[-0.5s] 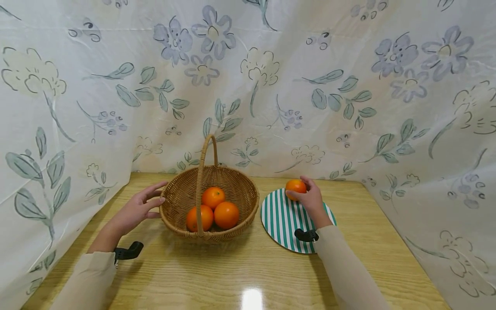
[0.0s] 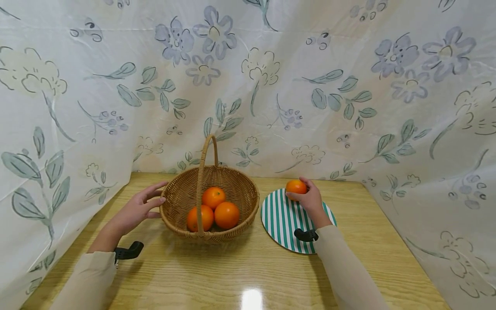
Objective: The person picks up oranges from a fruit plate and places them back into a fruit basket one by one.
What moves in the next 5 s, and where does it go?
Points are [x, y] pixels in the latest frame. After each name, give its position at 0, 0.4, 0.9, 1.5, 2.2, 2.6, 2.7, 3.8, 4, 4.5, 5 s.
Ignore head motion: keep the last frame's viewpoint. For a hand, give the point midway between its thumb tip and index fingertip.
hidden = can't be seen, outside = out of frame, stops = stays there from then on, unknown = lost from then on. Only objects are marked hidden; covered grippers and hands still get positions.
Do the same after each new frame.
orange: [296, 189] [296, 189] [296, 190] [292, 193] [288, 193] [277, 191] [275, 190] [220, 174] [216, 174] [202, 175] [193, 180]
right hand: [297, 185] [297, 186] [296, 187] [292, 188] [288, 189] [276, 186] [274, 185] [218, 169] [213, 168] [203, 171] [194, 177]

